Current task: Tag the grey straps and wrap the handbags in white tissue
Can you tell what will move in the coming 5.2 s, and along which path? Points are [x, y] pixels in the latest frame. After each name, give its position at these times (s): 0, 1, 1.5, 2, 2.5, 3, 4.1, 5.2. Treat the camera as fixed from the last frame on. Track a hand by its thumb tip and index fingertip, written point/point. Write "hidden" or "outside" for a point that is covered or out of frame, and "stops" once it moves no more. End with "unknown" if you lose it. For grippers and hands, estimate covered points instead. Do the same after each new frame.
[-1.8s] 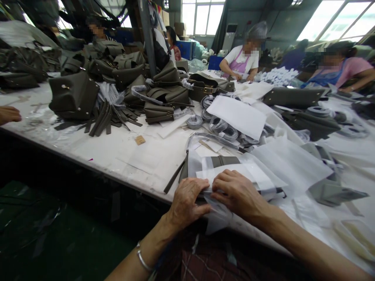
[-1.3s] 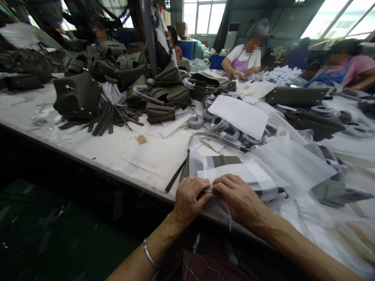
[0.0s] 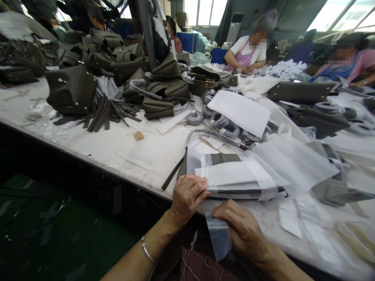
translucent white tissue strip: [217, 225] [210, 183] [208, 174] [207, 167] [210, 169] [213, 165] [207, 170] [203, 179]
left hand: [210, 191]/[208, 187] [202, 182]/[204, 187] [215, 192]/[217, 180] [214, 191]/[217, 182] [216, 189]/[220, 182] [218, 191]/[220, 181] [216, 194]/[218, 183] [214, 191]/[215, 182]
right hand: [227, 217]/[214, 220] [208, 173]/[210, 175] [208, 171]/[210, 169] [295, 166]/[293, 165] [371, 190]/[363, 193] [356, 170]/[354, 179] [219, 173]/[219, 179] [201, 171]/[206, 173]

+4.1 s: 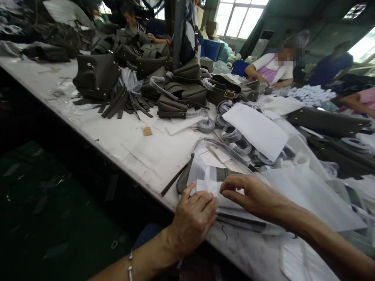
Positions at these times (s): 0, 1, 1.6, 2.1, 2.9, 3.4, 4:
olive-grey handbag with white padding: [224, 195] [224, 195] [224, 195] [224, 195] [224, 194] [202, 193] [197, 191]
translucent white tissue strip: [210, 184] [203, 192] [201, 183] [207, 183] [199, 178] [181, 165] [183, 166]
left hand: [215, 213]/[219, 202] [214, 209]/[216, 200] [217, 212]/[216, 202] [216, 211]/[220, 201] [200, 205]/[205, 196] [211, 204]/[209, 183] [218, 210]/[216, 190]
right hand: [223, 191]/[222, 198] [202, 182]/[207, 187] [206, 178]/[202, 155] [212, 168]/[214, 147] [258, 189]/[253, 189] [239, 193]/[237, 197] [229, 196]/[230, 184]

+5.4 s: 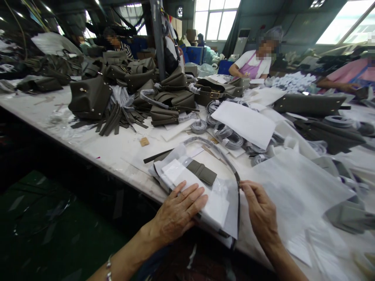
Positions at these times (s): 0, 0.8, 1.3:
olive-grey handbag with white padding: [197, 190] [195, 193] [182, 178]
translucent white tissue strip: [179, 169] [177, 171] [160, 159]
left hand: [200, 220]/[206, 199] [199, 219]/[204, 199] [185, 189]/[182, 170]
right hand: [244, 187]/[240, 188] [242, 181]/[238, 182] [241, 166]/[239, 167]

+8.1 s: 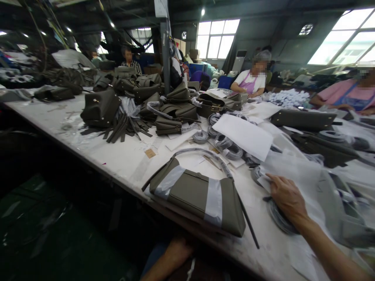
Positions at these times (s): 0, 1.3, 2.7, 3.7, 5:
olive-grey handbag with white padding: [196, 199] [196, 199] [196, 213] [193, 214] [261, 169]
translucent white tissue strip: [169, 181] [169, 181] [161, 205] [163, 210] hidden
left hand: [195, 248]/[199, 248] [144, 179]/[145, 178] [165, 178]/[160, 167] [168, 165]/[161, 173] [172, 215]/[206, 174]
right hand: [274, 182]/[267, 175] [265, 185]/[268, 183] [266, 182]/[267, 181] [255, 184]/[255, 177] [237, 186]/[259, 173]

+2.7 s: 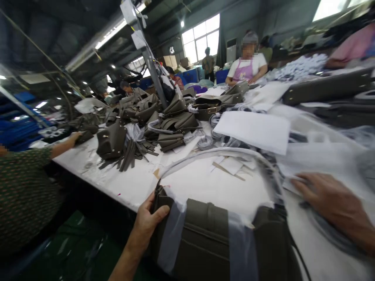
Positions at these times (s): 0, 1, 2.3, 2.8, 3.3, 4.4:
olive-grey handbag with white padding: [214, 238] [211, 236] [261, 187] [247, 207] [229, 217] [175, 185]
translucent white tissue strip: [172, 234] [180, 237] hidden [230, 220] [215, 219] [211, 206]
left hand: [167, 204]/[165, 190] [174, 184]/[170, 193] outside/[194, 206] [186, 214]/[196, 196] [189, 197]/[180, 187] [176, 190]/[178, 182]
right hand: [295, 182]/[296, 179] [277, 190]/[276, 180] [245, 206]/[270, 182] [288, 204]/[284, 198] [256, 250]/[256, 240] [263, 169]/[263, 168]

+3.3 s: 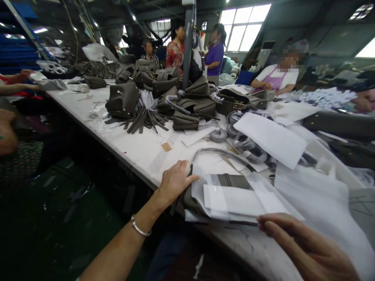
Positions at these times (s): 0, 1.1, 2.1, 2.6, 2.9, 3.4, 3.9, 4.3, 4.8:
olive-grey handbag with white padding: [234, 200] [195, 159] stops
translucent white tissue strip: [216, 198] [214, 188] [214, 188] hidden hidden hidden hidden hidden hidden
small brown paper tag: [166, 147] [166, 147] [166, 147] [166, 147] [166, 147] [177, 131] [193, 134] [198, 135] [197, 136]
left hand: [200, 174]/[190, 163] [191, 164]/[192, 158] [200, 158]/[206, 155] unknown
right hand: [267, 227]/[261, 222] [281, 171]/[277, 170] [247, 169]/[248, 161] [183, 143]/[183, 146] [168, 142]/[168, 143] [181, 124]/[184, 125] [198, 131]/[202, 132] [205, 129]/[208, 130] [201, 137]/[201, 134]

